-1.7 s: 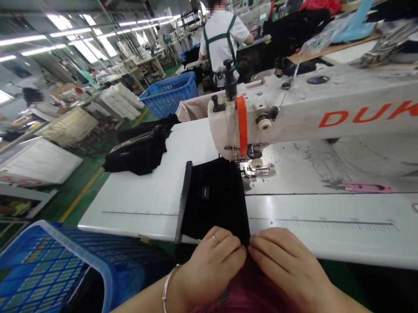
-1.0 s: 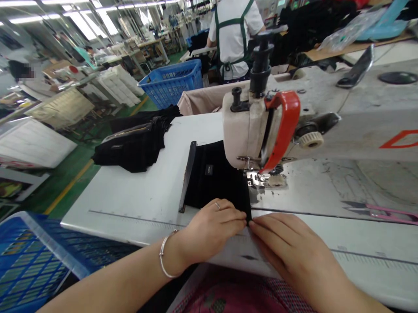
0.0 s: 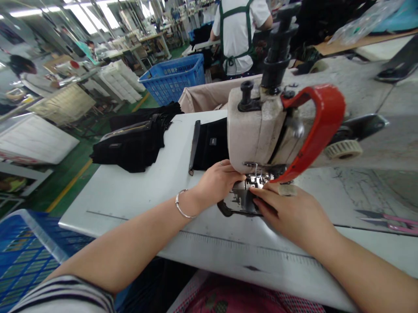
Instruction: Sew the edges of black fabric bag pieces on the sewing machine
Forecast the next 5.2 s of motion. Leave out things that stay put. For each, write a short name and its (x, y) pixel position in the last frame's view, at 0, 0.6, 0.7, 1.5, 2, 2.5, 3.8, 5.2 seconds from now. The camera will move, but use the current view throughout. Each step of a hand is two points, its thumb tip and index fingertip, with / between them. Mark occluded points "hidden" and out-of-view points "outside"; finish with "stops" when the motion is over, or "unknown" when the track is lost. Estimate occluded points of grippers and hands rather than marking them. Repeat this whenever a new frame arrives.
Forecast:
black fabric zipper pouch: (219, 150) (200, 167) (198, 216) (211, 240) (209, 220) (211, 220) (214, 179) (214, 180)
left hand: (239, 177)/(246, 180) (234, 188)/(244, 183) (235, 195)/(244, 189) (241, 209)/(256, 194) (253, 260)/(259, 228) (263, 280)/(263, 244) (246, 214)/(247, 206) (246, 212)/(252, 208)
right hand: (259, 199)/(252, 190) (260, 200)/(253, 194) (261, 200)/(253, 194) (263, 206)/(254, 205) (272, 249)/(275, 263) (271, 226)/(253, 222) (265, 200)/(273, 208) (263, 213)/(257, 208)

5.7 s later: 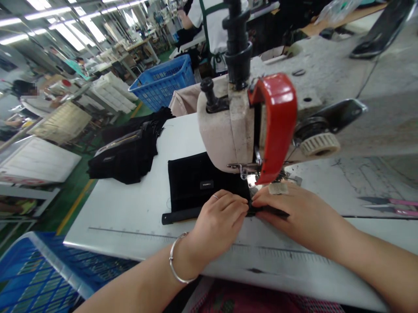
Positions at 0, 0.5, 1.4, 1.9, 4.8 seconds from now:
black fabric zipper pouch: (208, 184) (207, 182) (205, 163) (205, 164) hidden
left hand: (247, 210)/(253, 212) (245, 209)/(253, 211) (241, 183)/(246, 185) (240, 183)/(244, 186) unknown
right hand: (261, 210)/(253, 208) (260, 214)/(250, 210) (259, 198)/(248, 183) (259, 199)/(249, 185) unknown

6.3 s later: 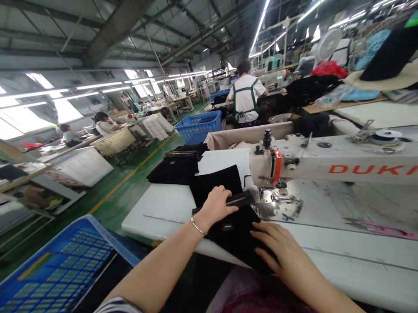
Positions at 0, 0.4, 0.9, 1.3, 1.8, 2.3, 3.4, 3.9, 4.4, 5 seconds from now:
black fabric zipper pouch: (230, 222) (239, 250) (248, 257) (250, 260) (250, 251) (238, 252) (261, 219) (262, 237) (231, 252) (265, 277)
left hand: (238, 209)/(233, 200) (240, 237)/(243, 220) (237, 248)/(234, 232) (238, 252)/(237, 234) (236, 243)/(240, 236) (229, 204)/(231, 199) (203, 213)/(208, 210) (205, 223)/(214, 211) (210, 269)/(213, 246) (261, 257)/(255, 240)
right hand: (262, 248)/(252, 234) (260, 236)/(261, 237) (263, 254)/(262, 254) (267, 253)/(267, 256) (268, 257)/(263, 249) (271, 249)/(273, 247) (317, 265)/(279, 218) outside/(245, 267) (305, 242)/(296, 199) (271, 256)/(275, 247)

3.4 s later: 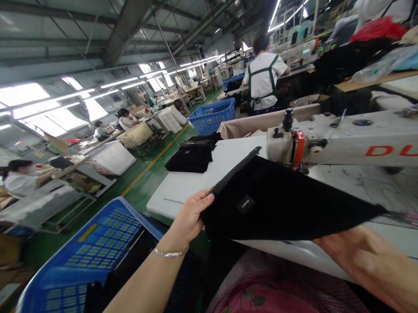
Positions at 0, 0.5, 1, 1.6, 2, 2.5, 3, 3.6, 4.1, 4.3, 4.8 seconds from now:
black fabric zipper pouch: (278, 204) (277, 222) (247, 234) (282, 258) (277, 258) (275, 261) (280, 263) (231, 242) (241, 190) (244, 194) (244, 197)
left hand: (217, 196)/(223, 194) (220, 205)/(228, 195) (224, 245)/(227, 227) (276, 238)/(270, 223) (270, 235)/(270, 228) (271, 237)/(265, 225) (266, 229)/(263, 225) (256, 216)/(253, 216) (270, 175)/(270, 174) (275, 185)/(277, 183) (272, 190)/(279, 185)
right hand: (341, 249)/(298, 204) (280, 303)/(259, 248) (328, 228)/(320, 185) (287, 239)/(292, 231) (290, 244)/(297, 233) (290, 237)/(295, 244) (289, 237)/(300, 246) (276, 253)/(252, 246) (279, 196)/(276, 199) (284, 205)/(278, 204) (285, 206)/(276, 203)

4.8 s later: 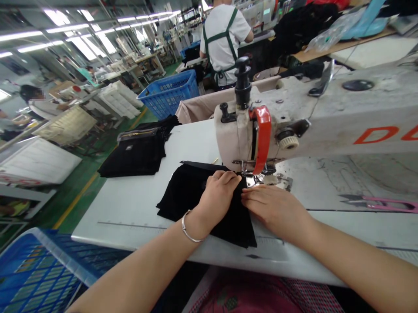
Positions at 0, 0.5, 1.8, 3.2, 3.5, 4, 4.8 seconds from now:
black fabric zipper pouch: (204, 202) (205, 202) (208, 201) (208, 199) (208, 201) (206, 191) (209, 189)
left hand: (237, 187)/(244, 179) (237, 187)/(244, 180) (222, 212)/(231, 202) (245, 238)/(255, 222) (241, 240)/(255, 224) (237, 221)/(252, 210) (233, 208)/(244, 196)
right hand: (251, 206)/(242, 203) (252, 205)/(242, 204) (261, 256)/(257, 239) (263, 259)/(254, 260) (260, 216)/(248, 206) (257, 204)/(245, 192) (263, 231)/(249, 225)

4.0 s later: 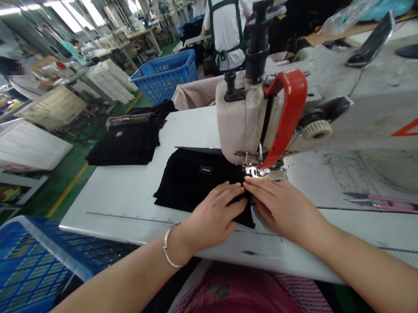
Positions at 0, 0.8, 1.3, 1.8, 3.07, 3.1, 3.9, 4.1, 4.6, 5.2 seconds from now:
black fabric zipper pouch: (202, 184) (205, 183) (207, 183) (206, 184) (204, 151) (204, 151) (200, 148) (194, 168) (206, 236) (222, 249)
left hand: (234, 216)/(250, 205) (231, 204)/(244, 191) (245, 223)/(256, 218) (242, 227)/(253, 226) (239, 178)/(244, 181) (239, 176)/(244, 179) (229, 170)/(241, 171) (231, 175)/(241, 174) (227, 184)/(243, 175) (231, 180)/(249, 181)
right hand: (256, 199)/(244, 186) (261, 227)/(247, 220) (262, 241)/(249, 234) (265, 246)/(251, 240) (253, 199)/(246, 187) (253, 199)/(246, 186) (261, 190)/(258, 191) (260, 190)/(257, 191) (267, 186)/(261, 181) (255, 210)/(240, 199)

